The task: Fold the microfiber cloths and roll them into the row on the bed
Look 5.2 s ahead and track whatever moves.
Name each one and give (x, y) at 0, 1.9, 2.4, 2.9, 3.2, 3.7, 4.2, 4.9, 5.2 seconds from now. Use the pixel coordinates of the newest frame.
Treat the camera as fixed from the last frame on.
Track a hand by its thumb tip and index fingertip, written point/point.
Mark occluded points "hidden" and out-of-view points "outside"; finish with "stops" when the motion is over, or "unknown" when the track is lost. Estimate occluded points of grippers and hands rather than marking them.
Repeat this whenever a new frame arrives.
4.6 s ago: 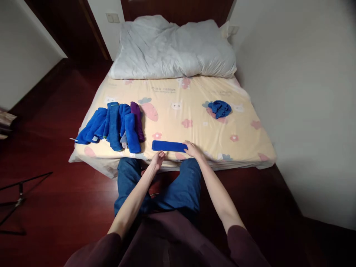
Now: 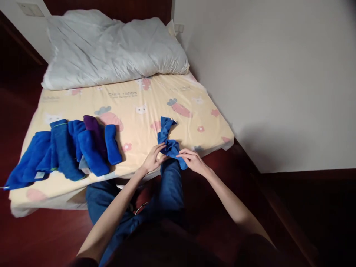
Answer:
long stained blue microfiber cloth: (169, 144) (126, 165) (107, 212) (112, 203) (150, 154) (178, 162) (183, 133) (169, 127) (170, 130)
right hand: (182, 156)/(175, 158) (203, 183)/(204, 182) (178, 226)/(180, 229) (198, 177)/(195, 176) (230, 134)/(231, 132) (254, 150)/(254, 150) (236, 101)/(237, 106) (212, 133)/(209, 133) (213, 139)/(211, 139)

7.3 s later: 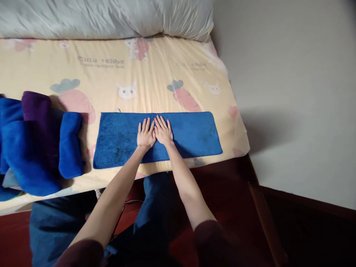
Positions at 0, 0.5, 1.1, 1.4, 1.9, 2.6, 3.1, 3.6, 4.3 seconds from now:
left hand: (155, 129)/(154, 118) (121, 119)/(115, 108) (119, 143)/(112, 130) (98, 199)/(91, 184) (113, 238)/(115, 239) (115, 243)/(118, 240) (125, 199)/(127, 198) (158, 113)/(160, 111) (164, 107)/(165, 102)
right hand: (155, 124)/(154, 115) (196, 118)/(199, 111) (201, 136)/(206, 128) (216, 164)/(222, 158) (170, 247)/(173, 226) (169, 195)/(168, 185) (165, 168)/(160, 167) (166, 156)/(162, 160) (168, 158)/(164, 165)

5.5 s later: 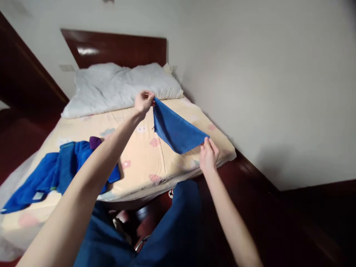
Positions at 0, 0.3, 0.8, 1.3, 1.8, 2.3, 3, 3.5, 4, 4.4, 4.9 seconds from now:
long stained blue microfiber cloth: (177, 131) (160, 116) (140, 123) (152, 146) (149, 179) (148, 124) (149, 155) (150, 160) (149, 163) stops
left hand: (158, 95)/(154, 96) (117, 47)/(106, 50) (50, 22)/(36, 23) (85, 114)/(80, 109) (107, 144)/(101, 141) (115, 115)/(111, 112) (127, 173)/(128, 172) (128, 183)/(128, 182) (130, 189)/(129, 185) (130, 192)/(129, 190) (133, 159)/(132, 164)
right hand: (206, 138)/(203, 142) (228, 74)/(219, 90) (213, 68)/(218, 67) (206, 135)/(213, 127) (186, 143)/(191, 140) (176, 119)/(178, 118) (168, 170)/(172, 168) (172, 175)/(178, 174) (171, 177)/(174, 174) (171, 180)/(175, 176) (167, 160)/(169, 161)

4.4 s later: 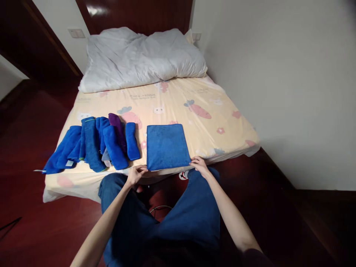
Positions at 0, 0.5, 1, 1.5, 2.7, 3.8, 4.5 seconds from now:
long stained blue microfiber cloth: (167, 147) (167, 146) (167, 148) (167, 148) (167, 136) stops
left hand: (148, 170)/(147, 168) (150, 140)/(149, 144) (149, 126)/(149, 126) (151, 129)/(149, 128) (160, 123)/(156, 118) (147, 166)/(150, 158) (149, 165)/(153, 160)
right hand: (189, 163)/(192, 160) (186, 144)/(186, 144) (179, 125)/(179, 125) (178, 126)/(180, 125) (171, 121)/(174, 117) (189, 153)/(185, 150) (193, 157)/(189, 156)

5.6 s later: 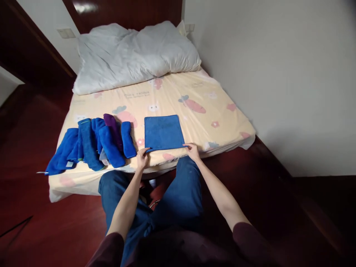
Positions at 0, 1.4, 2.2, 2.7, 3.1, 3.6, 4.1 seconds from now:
long stained blue microfiber cloth: (164, 133) (165, 135) (166, 135) (165, 134) (165, 134) (165, 140) (166, 142)
left hand: (146, 154)/(149, 149) (146, 146)/(147, 148) (146, 147)/(146, 145) (153, 155)/(153, 146) (148, 152)/(152, 144) (147, 160)/(152, 152) (146, 154)/(147, 151)
right hand: (187, 148)/(182, 145) (182, 143)/(185, 148) (184, 143)/(186, 143) (182, 154)/(177, 147) (182, 150)/(177, 144) (186, 153)/(181, 149) (184, 146)/(184, 145)

